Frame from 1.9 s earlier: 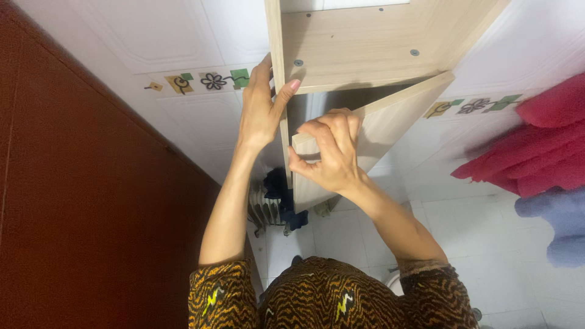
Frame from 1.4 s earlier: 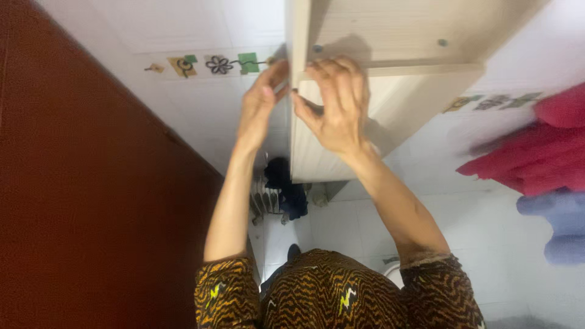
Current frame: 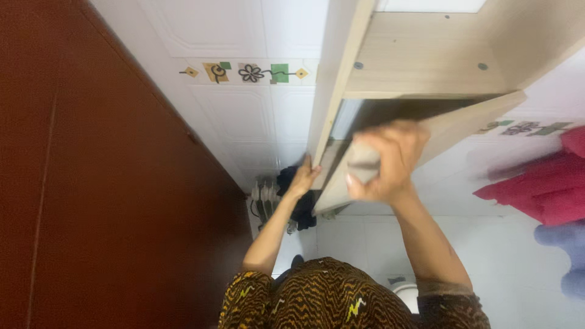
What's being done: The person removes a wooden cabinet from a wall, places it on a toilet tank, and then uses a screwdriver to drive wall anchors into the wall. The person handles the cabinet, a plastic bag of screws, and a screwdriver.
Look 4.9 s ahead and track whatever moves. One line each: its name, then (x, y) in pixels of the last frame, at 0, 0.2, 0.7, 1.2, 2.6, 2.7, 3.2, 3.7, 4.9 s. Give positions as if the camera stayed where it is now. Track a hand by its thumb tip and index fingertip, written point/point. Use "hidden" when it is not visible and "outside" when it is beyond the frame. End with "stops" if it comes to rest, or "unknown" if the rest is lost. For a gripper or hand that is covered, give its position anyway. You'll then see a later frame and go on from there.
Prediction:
light wooden cabinet door: (416, 151) (433, 183) (482, 197) (501, 198) (479, 204) (466, 205) (455, 207) (456, 206) (489, 201)
left hand: (321, 167)/(310, 152) (318, 166)/(309, 152) (313, 166)/(311, 156) (307, 166)/(304, 164) (316, 164)/(305, 157) (319, 152)/(305, 140) (314, 129)/(311, 127) (315, 128)/(314, 127) (314, 140)/(299, 121)
right hand: (346, 173)/(365, 140) (413, 252)/(429, 224) (521, 294)/(558, 265) (556, 288)/(572, 270) (500, 267)/(535, 261) (474, 260)/(504, 257) (457, 259)/(471, 257) (452, 257)/(469, 254) (503, 280)/(563, 266)

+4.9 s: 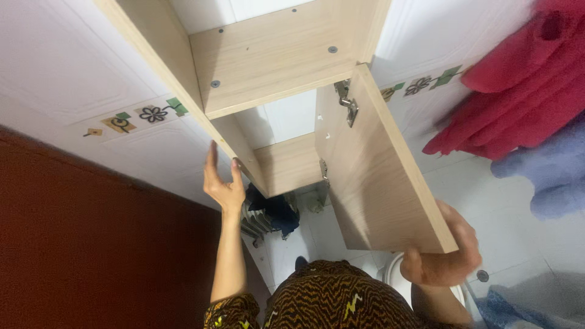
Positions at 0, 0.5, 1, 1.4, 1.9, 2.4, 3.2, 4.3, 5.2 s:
light wooden cabinet door: (384, 174) (379, 170) (375, 169) (366, 169) (359, 170) (318, 164) (292, 139) (299, 128) (298, 125)
left hand: (234, 159)/(213, 146) (242, 160)/(236, 151) (244, 159)/(236, 153) (248, 159)/(239, 148) (251, 157)/(239, 145) (249, 158)/(239, 145) (236, 155)/(235, 141) (253, 167)/(242, 156) (250, 170)/(241, 156)
right hand: (412, 247)/(457, 217) (410, 241)/(439, 217) (402, 241)/(419, 213) (404, 253)/(450, 243) (363, 239)/(390, 226) (278, 231)/(306, 200) (212, 144)/(206, 125) (204, 135)/(201, 112) (204, 138)/(201, 113)

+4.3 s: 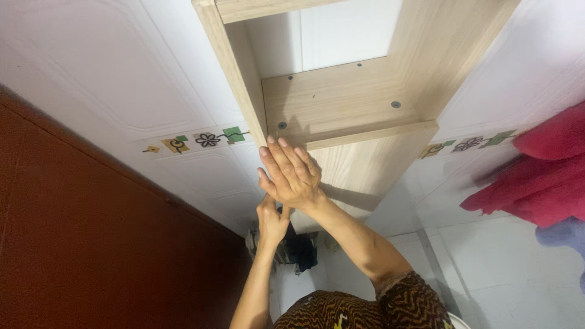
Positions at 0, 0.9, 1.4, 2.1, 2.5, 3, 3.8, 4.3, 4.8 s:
light wooden cabinet door: (352, 174) (352, 171) (352, 174) (352, 178) (354, 177) (348, 176) (345, 168) (320, 173) (320, 166)
left hand: (290, 201)/(282, 189) (287, 204)/(280, 189) (286, 201)/(280, 190) (288, 197)/(280, 187) (289, 198)/(282, 186) (275, 194)/(252, 163) (297, 221)/(296, 217) (297, 232)/(277, 210) (299, 226)/(291, 215)
right hand: (260, 168)/(263, 147) (260, 171)/(263, 148) (259, 169)/(261, 146) (258, 167)/(258, 145) (259, 168)/(260, 144) (264, 171)/(265, 145) (270, 170)/(279, 143) (283, 163)/(291, 136) (278, 169)/(287, 143)

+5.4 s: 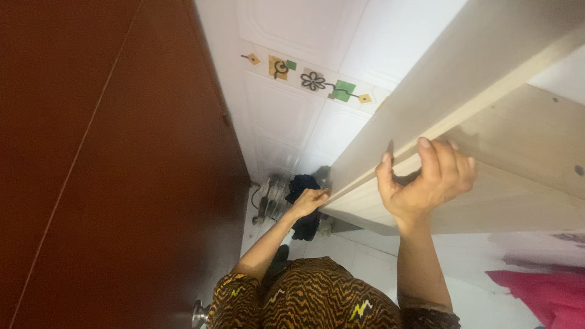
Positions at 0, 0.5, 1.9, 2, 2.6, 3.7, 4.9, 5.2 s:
light wooden cabinet door: (452, 196) (459, 210) (500, 306) (500, 305) (493, 299) (494, 271) (469, 206) (472, 205)
right hand: (385, 157)/(425, 143) (388, 193)/(421, 185) outside outside outside outside/(427, 303) (378, 163)/(409, 141) (384, 161)/(408, 141)

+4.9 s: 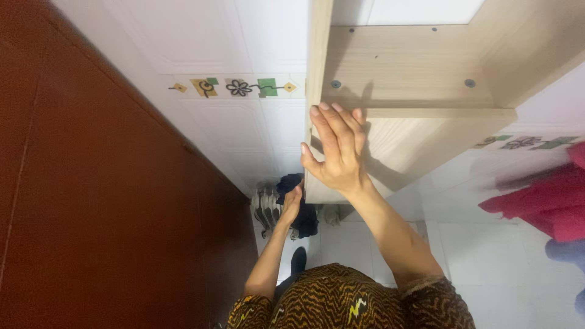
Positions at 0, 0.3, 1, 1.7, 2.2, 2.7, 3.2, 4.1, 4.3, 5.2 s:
light wooden cabinet door: (388, 149) (390, 149) (399, 160) (451, 220) (448, 222) (434, 213) (392, 160) (382, 151) (377, 151) (390, 149)
left hand: (298, 184)/(305, 178) (306, 185)/(304, 178) (309, 186)/(307, 181) (306, 181)/(301, 176) (307, 190)/(300, 181) (307, 184)/(303, 187) (288, 181)/(305, 179) (306, 195)/(301, 182) (306, 193)/(301, 182) (311, 190)/(306, 181)
right hand: (303, 140)/(316, 112) (306, 136)/(315, 112) (310, 184)/(326, 156) (472, 327)/(495, 298) (464, 321)/(491, 297) (412, 307)/(428, 274) (310, 170)/(329, 138) (370, 151)/(396, 125) (377, 159)/(397, 137) (320, 135)/(344, 101)

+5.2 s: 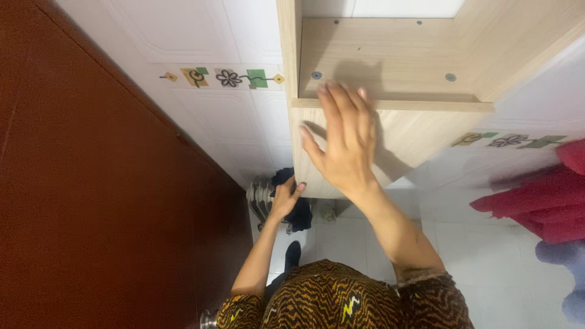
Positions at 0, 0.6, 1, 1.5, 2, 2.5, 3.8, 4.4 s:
light wooden cabinet door: (377, 144) (381, 152) (412, 207) (428, 215) (428, 215) (422, 213) (418, 211) (418, 204)
left hand: (303, 185)/(299, 176) (288, 180)/(297, 177) (293, 179)/(295, 174) (296, 181)/(294, 175) (302, 188)/(294, 175) (300, 189)/(296, 173) (299, 184)/(296, 182) (292, 186)/(297, 176)
right hand: (304, 128)/(326, 95) (283, 162)/(315, 120) (384, 306)/(400, 255) outside/(489, 290) (362, 299)/(369, 302) (387, 278)/(416, 273) (379, 269)/(396, 264) (373, 270)/(391, 264)

